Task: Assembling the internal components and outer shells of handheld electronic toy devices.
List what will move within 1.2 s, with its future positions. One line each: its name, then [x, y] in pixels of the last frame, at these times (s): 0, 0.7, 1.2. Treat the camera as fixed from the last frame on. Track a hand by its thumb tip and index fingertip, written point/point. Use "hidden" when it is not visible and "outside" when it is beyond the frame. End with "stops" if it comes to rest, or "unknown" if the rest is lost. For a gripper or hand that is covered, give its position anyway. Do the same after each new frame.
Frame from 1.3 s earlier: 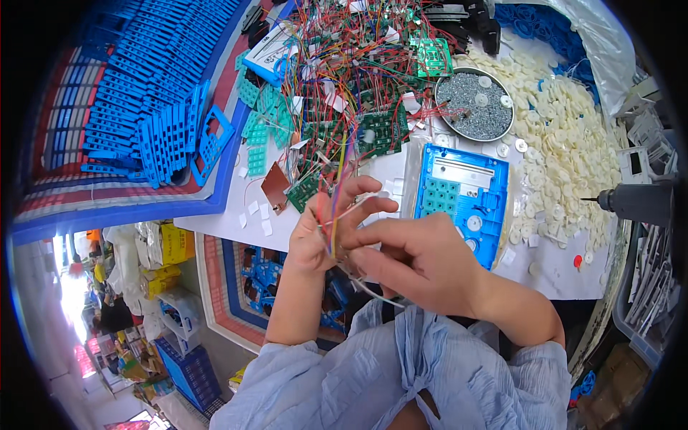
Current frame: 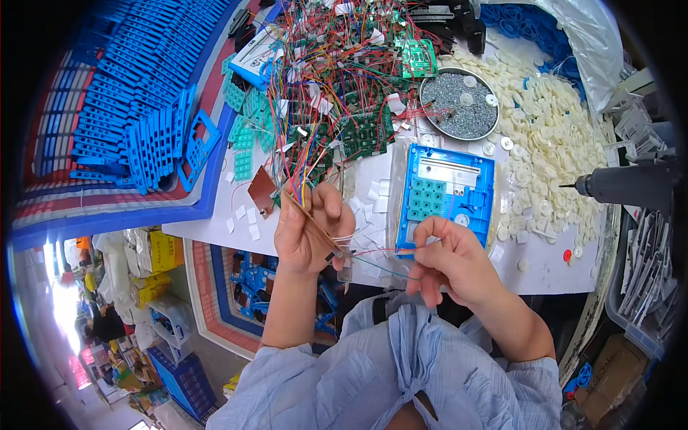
circuit board with colored wires: [314, 225] [331, 244] [297, 237]
left hand: [279, 203]/[299, 177] [288, 206]/[313, 201] [271, 236]/[272, 208]
right hand: [418, 253]/[416, 246] [379, 299]/[375, 293] [426, 314]/[418, 302]

